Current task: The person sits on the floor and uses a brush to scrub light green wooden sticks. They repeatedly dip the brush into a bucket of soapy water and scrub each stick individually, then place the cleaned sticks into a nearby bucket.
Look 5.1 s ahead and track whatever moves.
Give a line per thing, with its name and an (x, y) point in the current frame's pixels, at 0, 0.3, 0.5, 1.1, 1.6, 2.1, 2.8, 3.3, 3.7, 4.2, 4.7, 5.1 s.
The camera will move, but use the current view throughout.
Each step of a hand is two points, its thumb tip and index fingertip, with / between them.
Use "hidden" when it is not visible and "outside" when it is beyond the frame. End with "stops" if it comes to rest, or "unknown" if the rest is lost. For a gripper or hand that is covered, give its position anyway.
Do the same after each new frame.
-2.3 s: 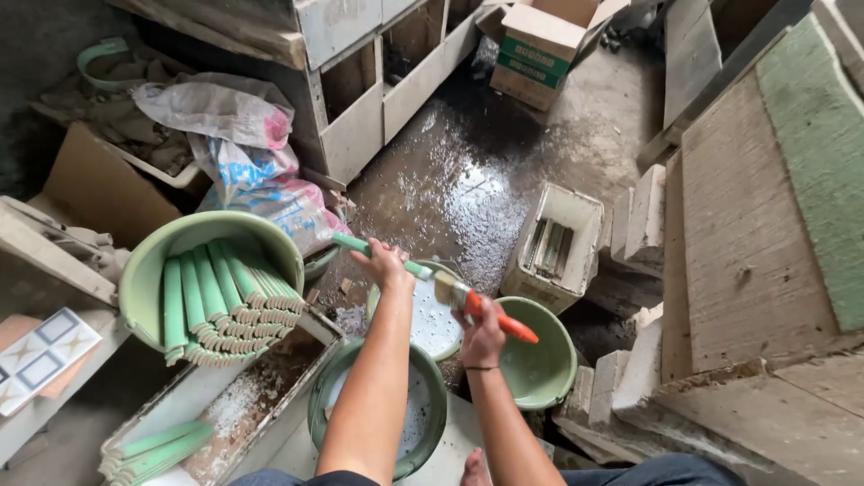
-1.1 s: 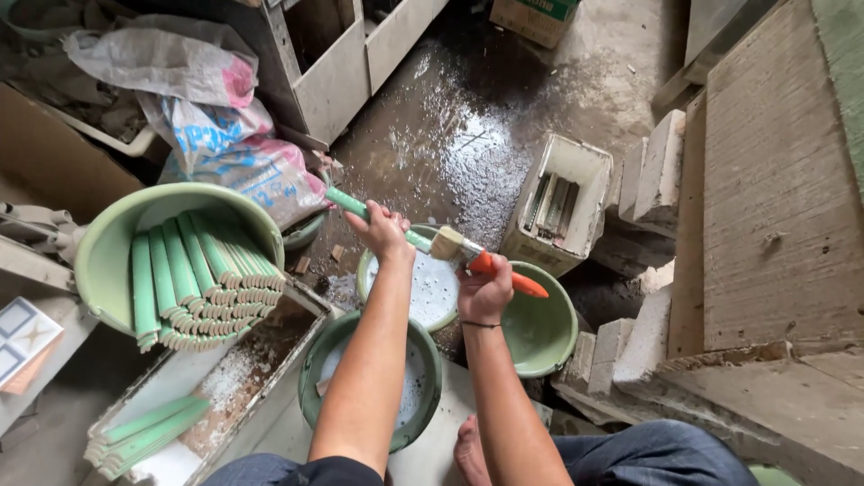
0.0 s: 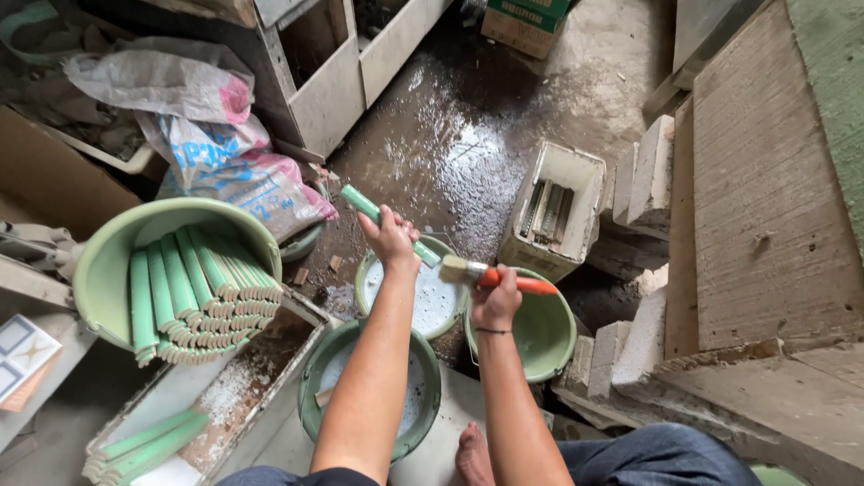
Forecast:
paintbrush with orange handle: (495, 277) (491, 285) (506, 268) (533, 262) (510, 259) (520, 264) (512, 267) (501, 269) (493, 271) (495, 266) (440, 288) (471, 261)
light green stick: (390, 227) (396, 226) (424, 230) (433, 264) (432, 268) (433, 266) (394, 276) (360, 319) (364, 329) (364, 329) (364, 329) hidden
left hand: (380, 207)/(357, 204) (379, 204)/(387, 194) (427, 215)/(434, 210) (453, 262)/(441, 269) (451, 276)/(434, 274) (446, 270)/(437, 274) (406, 250)/(406, 251) (369, 316)/(374, 310) (387, 298)/(386, 290) (421, 280)/(419, 280) (396, 283)/(398, 288) (420, 261)/(411, 257)
right hand: (501, 264)/(498, 272) (491, 273)/(491, 280) (511, 250)/(504, 262) (542, 240)/(532, 245) (518, 232)/(505, 240) (530, 244)/(518, 251) (526, 245)/(509, 254) (513, 248)/(497, 258) (505, 251)/(491, 261) (505, 246)/(494, 256) (425, 284)/(431, 283) (468, 248)/(470, 253)

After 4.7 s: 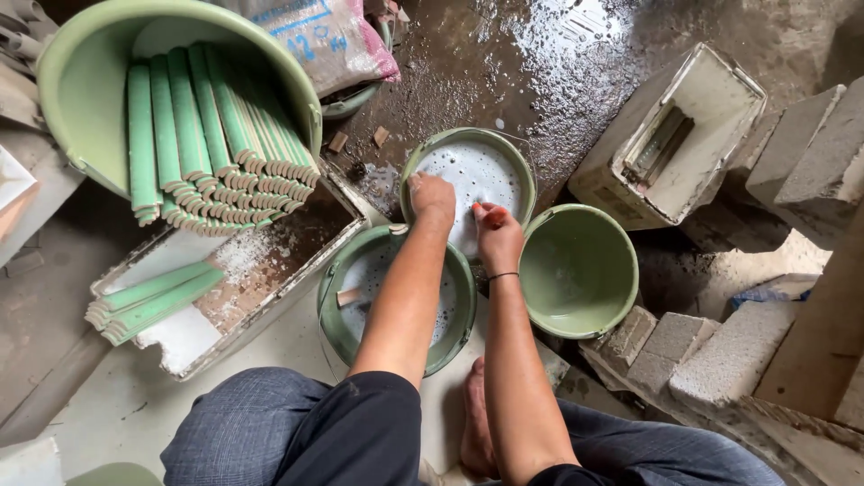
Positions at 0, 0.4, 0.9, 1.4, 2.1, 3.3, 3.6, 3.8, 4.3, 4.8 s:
paintbrush with orange handle: (491, 216) (546, 203) (543, 211) (537, 213) (535, 215) (534, 225) (532, 222) (542, 231) (529, 218) (535, 236)
light green stick: hidden (465, 170) (467, 192) (468, 206) (465, 211) (467, 217) (463, 213) (468, 211) (464, 211) (472, 214)
left hand: (439, 191)/(438, 196) (479, 180)/(469, 170) (488, 204)/(479, 194) (486, 215)/(488, 214) (482, 217)/(486, 208) (479, 221)/(486, 210) (478, 217)/(484, 204) (478, 216)/(482, 199) (483, 218)/(487, 216) (476, 222)/(488, 206)
right hand: (475, 207)/(481, 206) (549, 187)/(548, 192) (544, 188)/(548, 188) (537, 189)/(543, 193) (539, 191)/(539, 199) (545, 212)/(550, 212) (543, 205)/(545, 207) (556, 211)/(559, 214) (544, 201)/(546, 202) (551, 224)/(554, 224)

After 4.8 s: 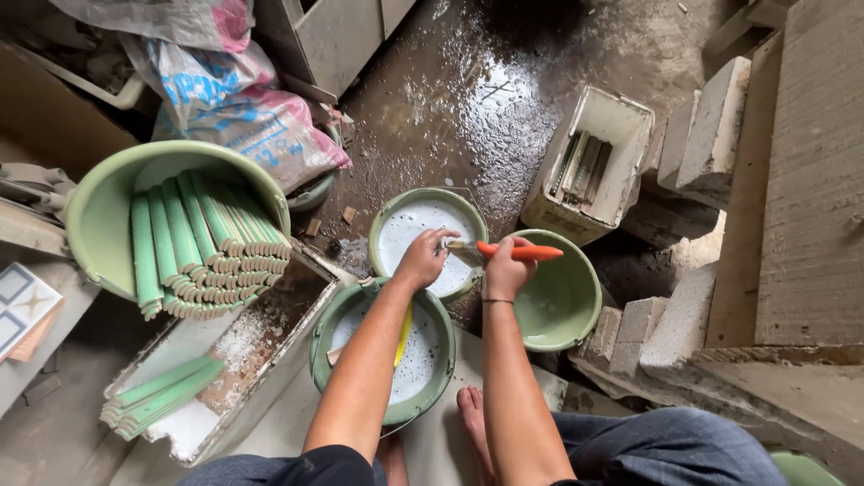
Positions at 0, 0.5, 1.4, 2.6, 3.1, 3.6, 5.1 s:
paintbrush with orange handle: (502, 251) (501, 242) (482, 235) (498, 233) (481, 246) (476, 264) (488, 230)
light green stick: (443, 244) (439, 246) (430, 243) (434, 222) (437, 239) (447, 252) (433, 225)
left hand: (447, 250)/(455, 235) (449, 246)/(451, 236) (445, 244)/(450, 246) (430, 210)/(444, 207) (403, 190)/(441, 204) (436, 222)/(451, 224) (426, 201)/(438, 184)
right hand: (512, 238)/(514, 237) (507, 224)/(509, 226) (488, 213)/(485, 218) (516, 216)/(506, 224) (490, 228)/(483, 234) (480, 246)/(479, 254) (506, 214)/(496, 222)

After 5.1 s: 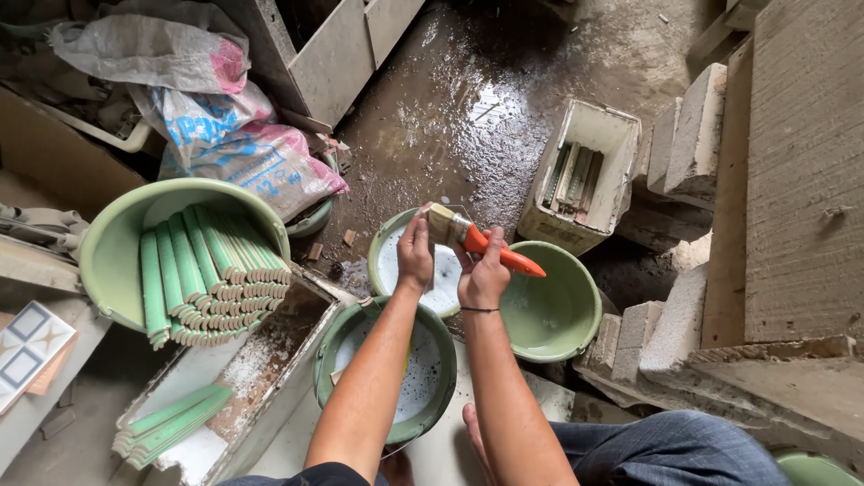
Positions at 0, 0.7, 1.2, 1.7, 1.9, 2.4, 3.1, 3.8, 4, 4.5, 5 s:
paintbrush with orange handle: (483, 244) (481, 233) (481, 230) (478, 232) (470, 244) (473, 244) (481, 239) (474, 237) (468, 271) (467, 267) (467, 253)
light green stick: (429, 243) (434, 243) (433, 241) (429, 236) (418, 229) (404, 224) (428, 236) (428, 239) (411, 222) (411, 223) (405, 214)
left hand: (421, 220)/(432, 204) (427, 213)/(446, 210) (425, 212)/(443, 204) (419, 209)/(438, 199) (402, 201)/(422, 191) (393, 202)/(409, 190) (424, 209)/(440, 197) (412, 209)/(433, 201) (391, 199)/(405, 184) (384, 196)/(406, 185) (376, 191)/(396, 177)
right hand: (500, 228)/(490, 237) (490, 217)/(483, 227) (489, 213)/(481, 225) (484, 215)/(478, 226) (477, 227)/(471, 239) (467, 225)/(465, 237) (488, 222)/(481, 231) (481, 220)/(473, 232) (473, 256)/(469, 267) (471, 250)/(467, 260) (470, 235)/(464, 246)

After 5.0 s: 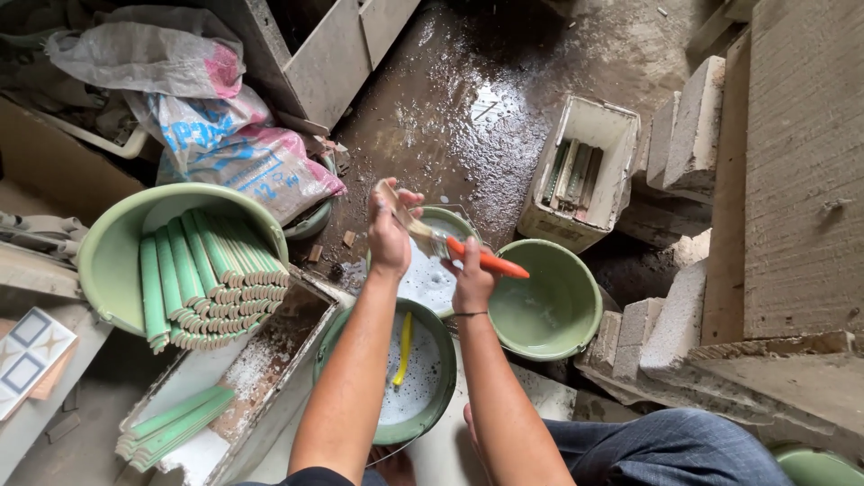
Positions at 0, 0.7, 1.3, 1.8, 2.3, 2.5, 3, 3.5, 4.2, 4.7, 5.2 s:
paintbrush with orange handle: (467, 254) (468, 262) (466, 263) (465, 265) (472, 263) (468, 242) (478, 236) (476, 242) (481, 230) (483, 229) (470, 247)
light green stick: (404, 216) (401, 219) (400, 222) (393, 218) (398, 217) (423, 232) (424, 242) (418, 236) (428, 249) (426, 241) (406, 232)
left hand: (374, 194)/(395, 179) (371, 195)/(392, 182) (369, 199)/(390, 186) (360, 196)/(379, 181) (362, 195)/(383, 180) (392, 202)/(421, 197) (398, 206)/(426, 210) (396, 202)/(419, 205) (411, 201)/(425, 203) (409, 201)/(424, 205) (379, 194)/(402, 193)
right hand: (469, 236)/(464, 247) (472, 246)/(468, 257) (467, 246)/(464, 255) (470, 249)/(464, 259) (477, 246)/(471, 257) (474, 222)/(464, 235) (483, 217)/(474, 233) (478, 225)/(473, 239) (484, 209)/(479, 226) (487, 208)/(478, 224) (462, 229)/(460, 242)

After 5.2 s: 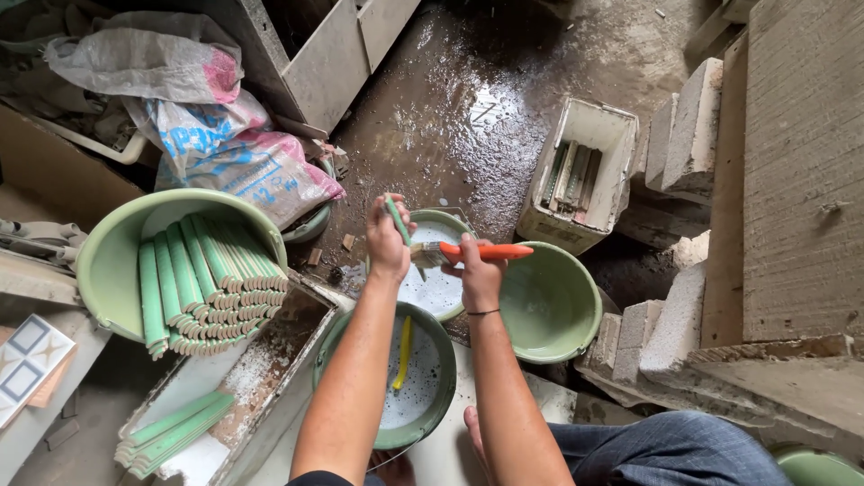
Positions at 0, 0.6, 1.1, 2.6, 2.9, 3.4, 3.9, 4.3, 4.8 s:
paintbrush with orange handle: (468, 252) (476, 249) (474, 241) (476, 263) (478, 256) (478, 266) (480, 263) (492, 259) (469, 259)
light green stick: (405, 238) (419, 238) (425, 256) (374, 231) (374, 232) (380, 232) (381, 233) (380, 237) (403, 243)
left hand: (377, 200)/(401, 198) (383, 195)/(421, 186) (396, 206)/(413, 204) (290, 196)/(326, 213) (294, 198)/(328, 215) (296, 196)/(330, 213) (300, 198)/(331, 215) (318, 201)/(358, 211) (370, 226)/(422, 205)
right hand: (461, 234)/(459, 247) (478, 227)/(473, 246) (478, 218)/(472, 235) (481, 247)/(480, 258) (490, 240)/(483, 247) (484, 250)/(481, 260) (492, 250)/(485, 257) (498, 244)/(494, 255) (464, 240)/(462, 254)

